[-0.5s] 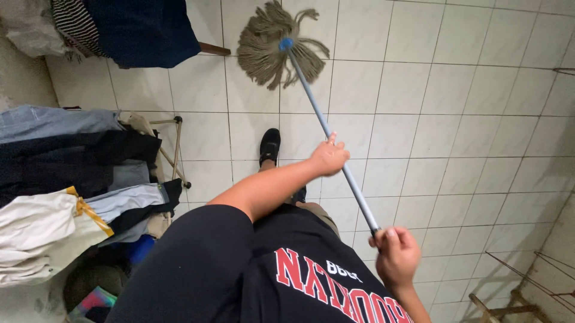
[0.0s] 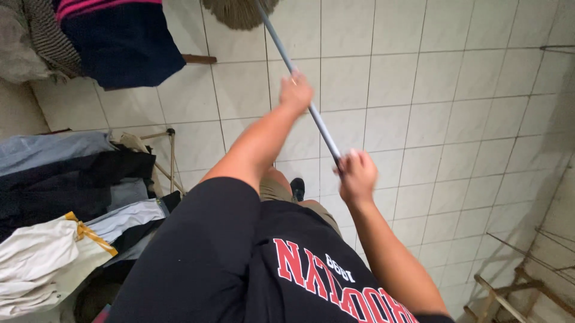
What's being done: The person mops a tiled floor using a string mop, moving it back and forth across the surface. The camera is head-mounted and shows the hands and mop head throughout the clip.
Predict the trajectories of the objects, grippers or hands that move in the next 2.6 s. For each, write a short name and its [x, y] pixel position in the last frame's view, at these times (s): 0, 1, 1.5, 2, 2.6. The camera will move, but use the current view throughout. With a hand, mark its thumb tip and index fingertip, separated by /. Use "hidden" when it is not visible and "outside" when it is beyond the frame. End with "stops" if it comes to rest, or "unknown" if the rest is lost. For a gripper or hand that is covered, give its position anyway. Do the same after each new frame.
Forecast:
string mop with light blue handle: [281, 49] [329, 57] [312, 41] [363, 101] [361, 99]
left hand: [302, 99]/[305, 88] [347, 107]/[345, 101] [327, 86]/[322, 76] [376, 136]/[372, 133] [380, 133]/[374, 133]
right hand: [355, 153]/[350, 157] [418, 172]/[417, 180] [387, 136]/[381, 141] [448, 202]/[443, 185] [450, 193]/[439, 173]

